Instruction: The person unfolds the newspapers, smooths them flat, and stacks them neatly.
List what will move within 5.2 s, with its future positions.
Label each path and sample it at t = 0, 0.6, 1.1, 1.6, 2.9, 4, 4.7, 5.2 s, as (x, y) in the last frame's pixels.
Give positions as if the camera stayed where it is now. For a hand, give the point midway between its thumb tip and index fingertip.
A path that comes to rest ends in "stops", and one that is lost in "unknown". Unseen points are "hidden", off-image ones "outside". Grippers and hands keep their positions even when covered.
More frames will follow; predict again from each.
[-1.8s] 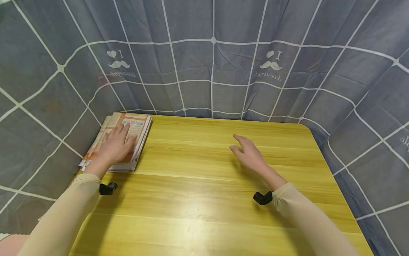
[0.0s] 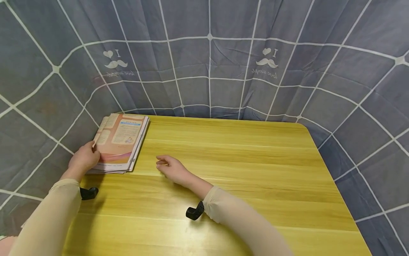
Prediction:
newspaper with orange and red back page: (119, 141) (119, 141) (127, 137) (148, 139) (207, 140) (235, 155) stops
left hand: (90, 145) (91, 151) (101, 147) (128, 148) (187, 150) (216, 158) stops
right hand: (154, 161) (150, 164) (152, 160) (161, 152) (224, 149) (251, 163) stops

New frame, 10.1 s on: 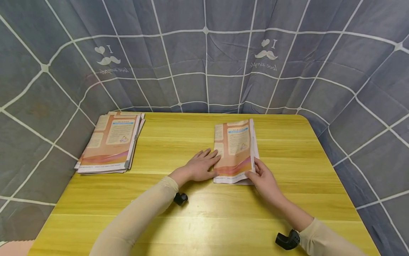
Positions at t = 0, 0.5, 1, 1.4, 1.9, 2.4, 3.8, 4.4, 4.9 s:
newspaper with orange and red back page: (235, 153) (230, 149) (220, 151) (215, 150) (213, 152) (213, 152) (219, 155) (220, 158) (221, 159)
right hand: (246, 164) (236, 153) (202, 152) (209, 158) (255, 151) (266, 151) (257, 155) (261, 158) (261, 158)

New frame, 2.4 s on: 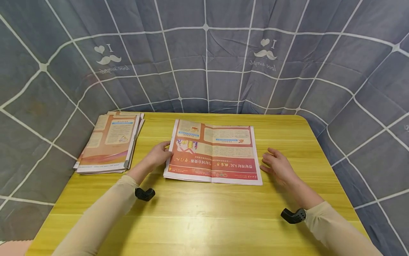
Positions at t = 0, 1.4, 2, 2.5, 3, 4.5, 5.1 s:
newspaper with orange and red back page: (213, 152) (218, 155) (220, 158) stops
left hand: (170, 147) (175, 151) (176, 151) (173, 152) (176, 152) (180, 159) (180, 153)
right hand: (265, 151) (257, 155) (261, 157) (261, 158) (261, 158) (252, 169) (259, 163)

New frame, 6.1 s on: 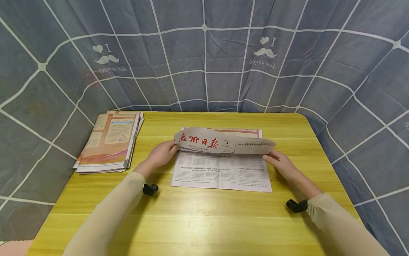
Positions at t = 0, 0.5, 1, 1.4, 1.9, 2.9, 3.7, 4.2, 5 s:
newspaper with orange and red back page: (221, 158) (221, 157) (222, 151) (221, 148) (222, 152) (228, 157) (230, 166) stops
left hand: (177, 144) (178, 145) (178, 134) (175, 124) (179, 118) (185, 127) (186, 132) (185, 130) (230, 160)
right hand: (261, 152) (256, 146) (258, 134) (260, 129) (263, 124) (266, 122) (266, 141) (267, 144) (267, 145)

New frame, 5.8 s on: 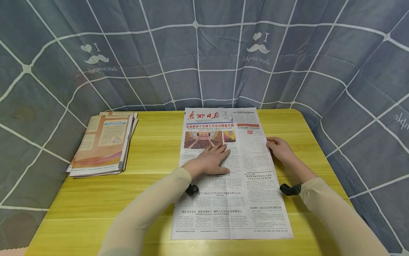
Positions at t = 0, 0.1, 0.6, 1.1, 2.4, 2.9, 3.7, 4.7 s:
newspaper with orange and red back page: (228, 166) (227, 166) (228, 166) (228, 166) (228, 167) (226, 167) (217, 163) (213, 164)
right hand: (264, 140) (265, 141) (267, 142) (267, 142) (264, 143) (263, 141) (249, 139) (247, 141)

